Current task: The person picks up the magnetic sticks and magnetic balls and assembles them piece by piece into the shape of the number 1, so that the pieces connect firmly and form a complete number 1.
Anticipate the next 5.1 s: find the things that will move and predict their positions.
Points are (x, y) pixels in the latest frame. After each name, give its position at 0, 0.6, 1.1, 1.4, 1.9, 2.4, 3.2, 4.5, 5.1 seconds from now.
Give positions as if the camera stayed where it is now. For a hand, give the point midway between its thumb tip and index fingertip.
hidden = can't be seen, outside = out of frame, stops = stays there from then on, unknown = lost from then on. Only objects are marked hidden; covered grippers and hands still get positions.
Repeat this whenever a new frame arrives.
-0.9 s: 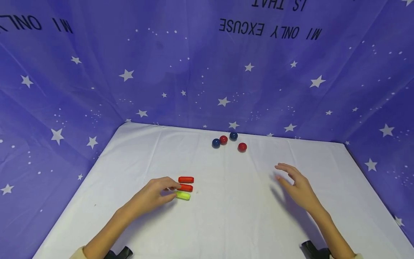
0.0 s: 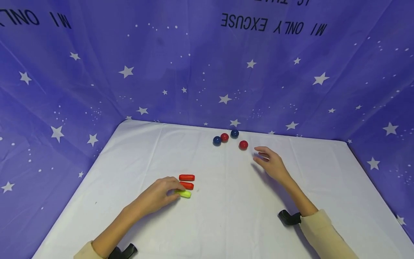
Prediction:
yellow magnetic stick: (184, 194) (184, 194) (184, 194) (184, 194) (188, 190) (200, 184) (216, 178) (232, 168) (236, 165)
left hand: (181, 194) (183, 195) (182, 197) (183, 198) (189, 191) (200, 185) (215, 178) (231, 168) (236, 164)
right hand: (254, 154) (246, 145) (243, 143) (243, 143) (244, 143) (244, 143) (244, 142) (243, 142) (242, 145)

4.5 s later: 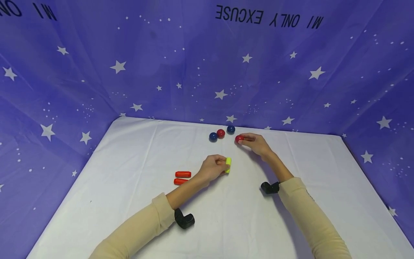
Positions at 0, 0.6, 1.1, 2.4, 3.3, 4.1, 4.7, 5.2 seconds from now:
yellow magnetic stick: (228, 165) (232, 162) (236, 160) (240, 159) (241, 158) (245, 156) stops
red magnetic ball: (239, 140) (238, 142) (237, 144) (239, 148) (241, 148) stops
left hand: (228, 164) (232, 160) (236, 159) (240, 158) (240, 157) (219, 136) (215, 134) (212, 134)

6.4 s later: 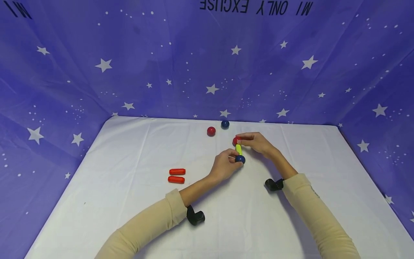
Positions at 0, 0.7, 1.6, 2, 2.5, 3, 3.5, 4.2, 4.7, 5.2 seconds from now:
left hand: (240, 160) (240, 162) (240, 162) (240, 162) (240, 162) (240, 162) (227, 162) (187, 171) (176, 178) (175, 181)
right hand: (236, 140) (236, 140) (236, 140) (238, 138) (243, 153) (241, 161) stops

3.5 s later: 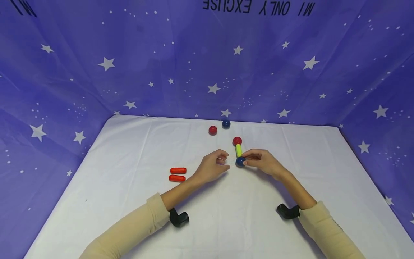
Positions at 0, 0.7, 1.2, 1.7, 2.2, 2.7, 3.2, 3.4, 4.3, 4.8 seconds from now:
red magnetic stick: (177, 178) (177, 178) (177, 178) (177, 178) (178, 180) (181, 180) (193, 177) (196, 176) (216, 179) (230, 181)
left hand: (228, 162) (189, 170) (177, 177) (176, 180) (175, 182) (180, 182) (192, 181) (196, 179) (216, 181) (231, 182)

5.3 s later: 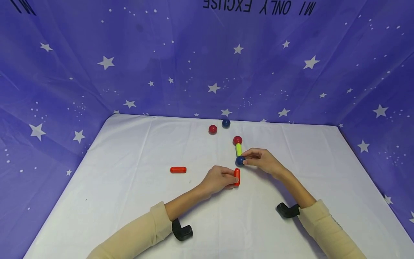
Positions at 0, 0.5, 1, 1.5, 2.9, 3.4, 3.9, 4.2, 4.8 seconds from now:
red magnetic stick: (237, 178) (240, 176) (241, 174) stops
left hand: (237, 179) (240, 177) (242, 174) stops

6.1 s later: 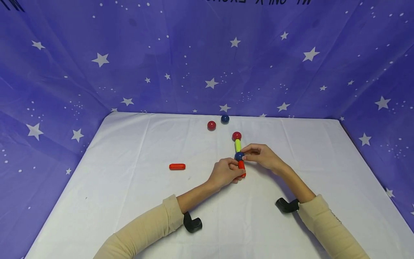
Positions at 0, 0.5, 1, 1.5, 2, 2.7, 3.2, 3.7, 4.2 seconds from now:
red magnetic ball: (212, 125) (212, 125) (212, 125) (212, 125) (211, 125) (214, 129) (226, 145) (229, 162) (234, 174)
left hand: (242, 169) (235, 165) (219, 135) (211, 122) (212, 123) (214, 129) (226, 145) (230, 163) (235, 176)

